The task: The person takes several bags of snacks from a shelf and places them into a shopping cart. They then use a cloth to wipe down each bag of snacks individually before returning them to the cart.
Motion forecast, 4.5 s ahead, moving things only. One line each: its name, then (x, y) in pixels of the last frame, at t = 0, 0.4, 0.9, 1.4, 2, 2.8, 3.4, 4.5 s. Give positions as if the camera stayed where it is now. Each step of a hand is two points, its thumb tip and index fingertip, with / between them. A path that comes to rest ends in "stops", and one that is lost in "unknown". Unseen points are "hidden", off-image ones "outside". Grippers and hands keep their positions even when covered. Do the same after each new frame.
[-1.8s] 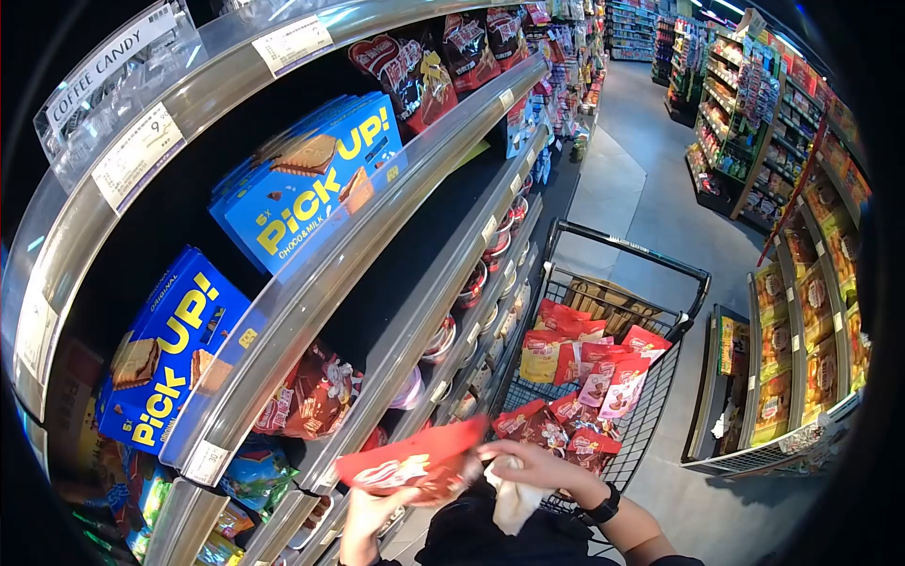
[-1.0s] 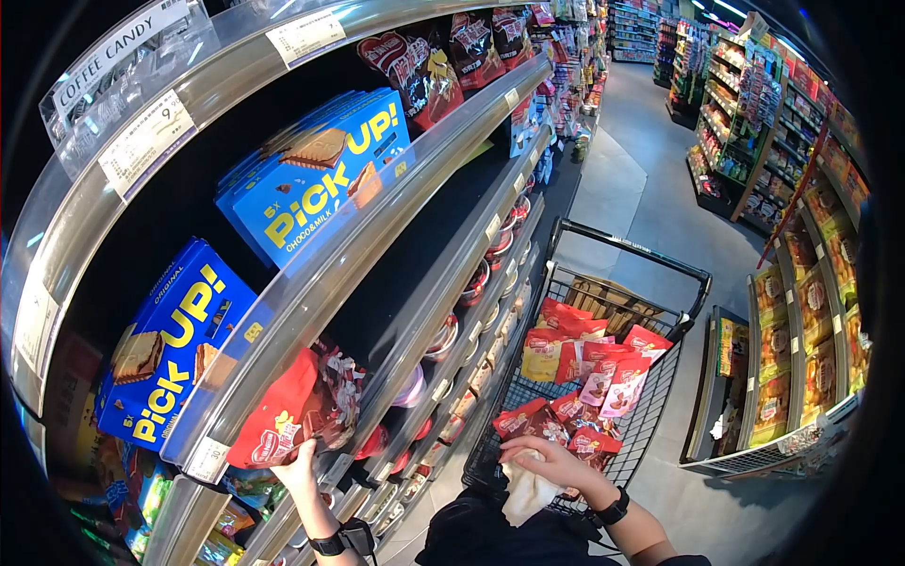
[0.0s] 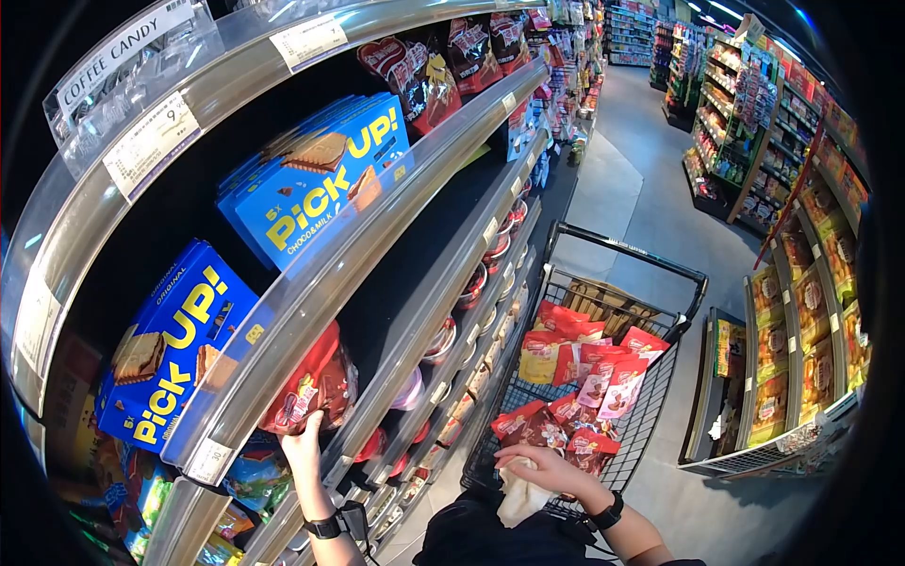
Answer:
white cloth: (520, 495) (518, 493) (600, 477) (630, 500) (625, 503) (660, 445) (634, 456) (664, 441)
red and brown snack bag: (530, 426) (530, 426) (530, 426) (531, 442) (542, 445) (607, 407) (605, 400) (589, 397)
left hand: (313, 411)/(299, 404) (313, 427)/(303, 430) (512, 451)/(504, 443) (527, 432)/(505, 427) (549, 426)/(540, 416) (606, 435)/(608, 400) (600, 427)/(601, 402) (564, 467)/(570, 436)
right hand: (511, 468)/(498, 455) (507, 467)/(498, 455) (616, 455)/(618, 442) (639, 506)/(640, 504) (657, 486)/(658, 485) (659, 385)/(682, 358) (634, 409)/(645, 379) (580, 479)/(581, 463)

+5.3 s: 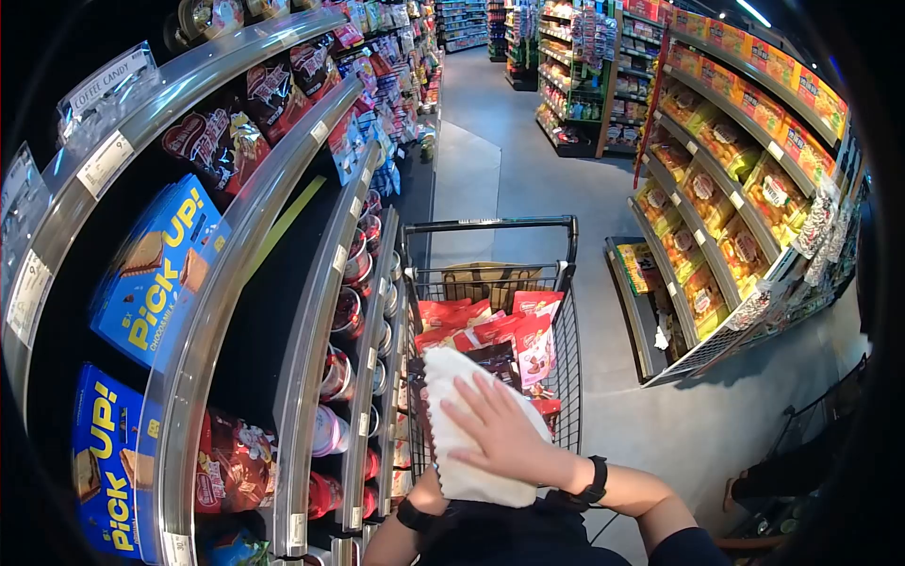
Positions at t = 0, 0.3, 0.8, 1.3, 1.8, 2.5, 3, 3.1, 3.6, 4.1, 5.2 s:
white cloth: (474, 429) (473, 439) (462, 441) (455, 442) (488, 497) (471, 497) (465, 483) (470, 480) (478, 476) (475, 479) (476, 487)
red and brown snack bag: (464, 400) (463, 407) (432, 413) (419, 405) (392, 415) (407, 480) (243, 482) (238, 479) (234, 454) stops
left hand: (472, 464)/(471, 438) (465, 472)/(462, 445) (452, 468)/(446, 443) (416, 444)/(425, 425) (379, 433)/(401, 413) (400, 505)/(387, 480) (270, 505)/(232, 507) (258, 502)/(233, 503) (252, 482)/(242, 484) (254, 480)/(235, 480) (224, 493)/(204, 482)
right hand: (453, 451)/(448, 401) (456, 442)/(439, 409) (461, 447)/(438, 419) (446, 442)/(422, 420) (465, 463)/(454, 441) (450, 469)/(433, 465) (448, 447)/(433, 450) (453, 442)/(439, 444) (464, 435)/(450, 440) (458, 441)/(446, 444) (461, 452)/(451, 453)

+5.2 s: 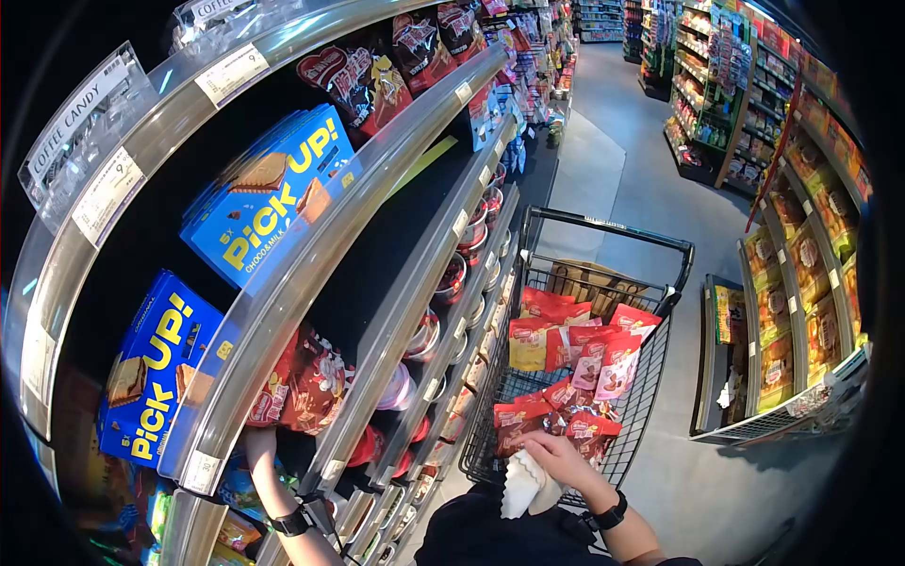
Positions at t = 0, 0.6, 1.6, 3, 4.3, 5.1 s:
white cloth: (526, 484) (530, 479) (592, 468) (597, 407) (656, 425) (601, 426)
red and brown snack bag: (522, 420) (522, 420) (534, 429) (563, 391) (526, 415) (536, 413)
left hand: (271, 418)/(254, 401) (283, 438)/(269, 431) (531, 415)/(521, 405) (513, 388)/(542, 373) (477, 406)/(496, 384) (497, 408)/(515, 390)
right hand: (528, 445)/(516, 443) (530, 440)/(519, 438) (603, 459)/(605, 455) (574, 483)/(586, 458) (648, 451)/(643, 421) (569, 470)/(561, 470)

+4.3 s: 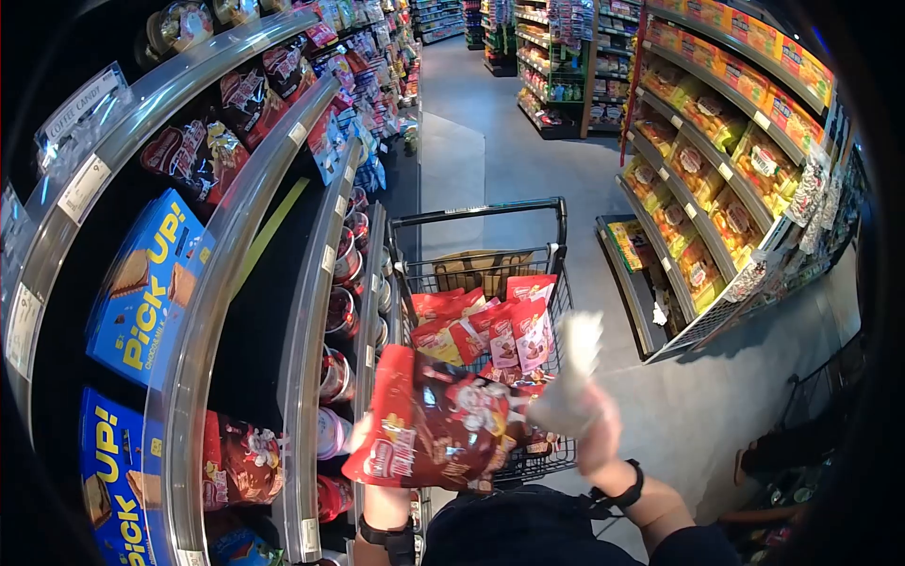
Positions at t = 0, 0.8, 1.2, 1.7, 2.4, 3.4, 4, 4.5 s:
white cloth: (568, 382) (518, 402) (518, 482) (554, 433) (461, 375) (474, 425) (465, 440) (471, 434)
red and brown snack bag: (434, 420) (442, 416) (493, 351) (430, 368) (461, 376) (466, 482) (428, 439) (263, 350)
left hand: (386, 428)/(397, 402) (404, 424)/(417, 401) (432, 422)/(432, 371) (395, 391)/(421, 371) (430, 409)/(451, 389) (451, 488)/(466, 462) (422, 469)/(404, 440) (252, 384)/(244, 372)
right hand: (571, 409)/(553, 384) (510, 453)/(496, 457) (541, 401)/(523, 386) (572, 410)/(562, 416) (482, 426)/(463, 388) (433, 442)/(419, 451) (453, 425)/(457, 417) (487, 422)/(483, 412)

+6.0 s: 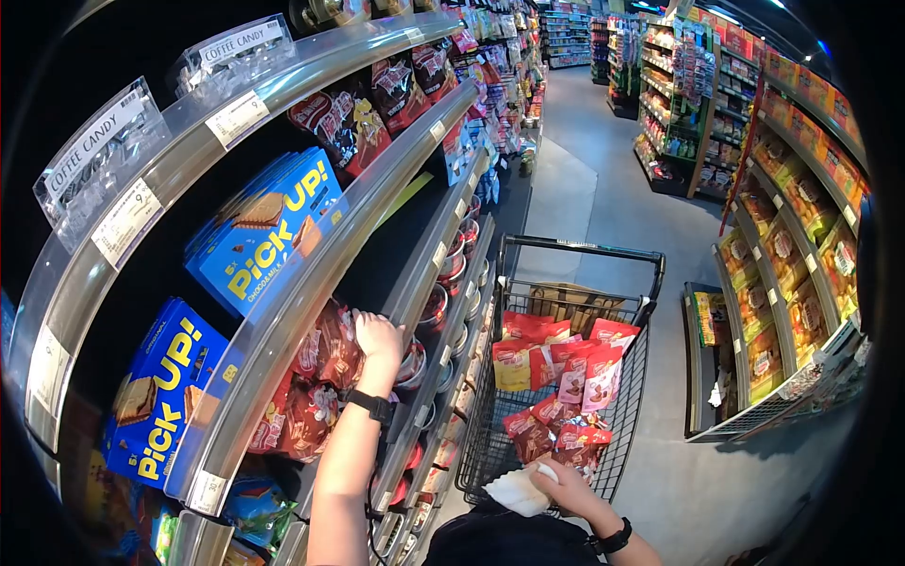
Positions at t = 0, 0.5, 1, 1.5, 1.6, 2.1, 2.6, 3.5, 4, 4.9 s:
white cloth: (519, 491) (520, 491) (523, 483) (528, 484) (535, 486) (584, 492) (606, 499) (553, 424) (534, 375) (562, 337)
red and brown snack bag: (530, 433) (530, 433) (530, 433) (530, 433) (530, 433) (530, 433) (549, 430) (592, 348) (537, 296) (562, 251)
left hand: (403, 327)/(374, 318) (400, 346)/(378, 323) (340, 400)/(332, 391) (354, 406)/(339, 398) (368, 405)/(354, 394) (534, 437)/(524, 426) (557, 462)/(548, 466) (512, 401)/(537, 389) (493, 345)/(515, 347) (516, 309)/(533, 311)
right hand: (534, 479)/(530, 470) (535, 477)/(533, 469) (537, 468)/(538, 460) (543, 470)/(543, 461) (549, 470)/(550, 461) (606, 482)/(606, 479) (631, 491)/(626, 493) (543, 466)/(533, 439) (531, 422)/(522, 380) (583, 366)/(564, 342)

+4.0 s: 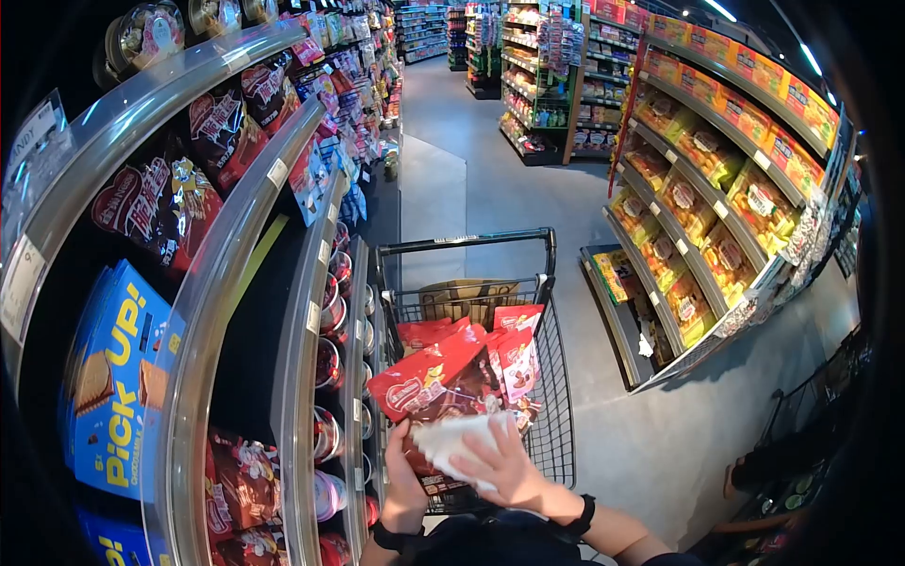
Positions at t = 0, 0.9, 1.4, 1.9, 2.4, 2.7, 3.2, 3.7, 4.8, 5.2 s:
white cloth: (461, 446) (481, 403) (528, 385) (463, 378) (353, 363) (279, 342) (300, 340) (295, 334) (298, 363) (296, 368)
red and brown snack bag: (440, 395) (453, 348) (469, 375) (405, 398) (286, 383) (240, 358) (265, 393) (254, 393) (245, 385) (252, 395)
left hand: (404, 426)/(429, 417) (416, 373)/(436, 367) (416, 384)/(428, 374) (370, 411)/(372, 400) (304, 444)/(275, 427) (286, 421)/(234, 409) (286, 431)/(243, 432) (309, 449)/(278, 433) (282, 471)/(260, 459) (272, 496)/(256, 488)
right hand: (476, 489)/(451, 460) (516, 430)/(484, 408) (518, 361)/(500, 356) (438, 401)/(419, 387) (327, 361)/(329, 359) (262, 334)/(252, 328) (267, 356)/(262, 349) (260, 359)/(257, 355) (258, 354)/(240, 346) (253, 353)/(246, 358)

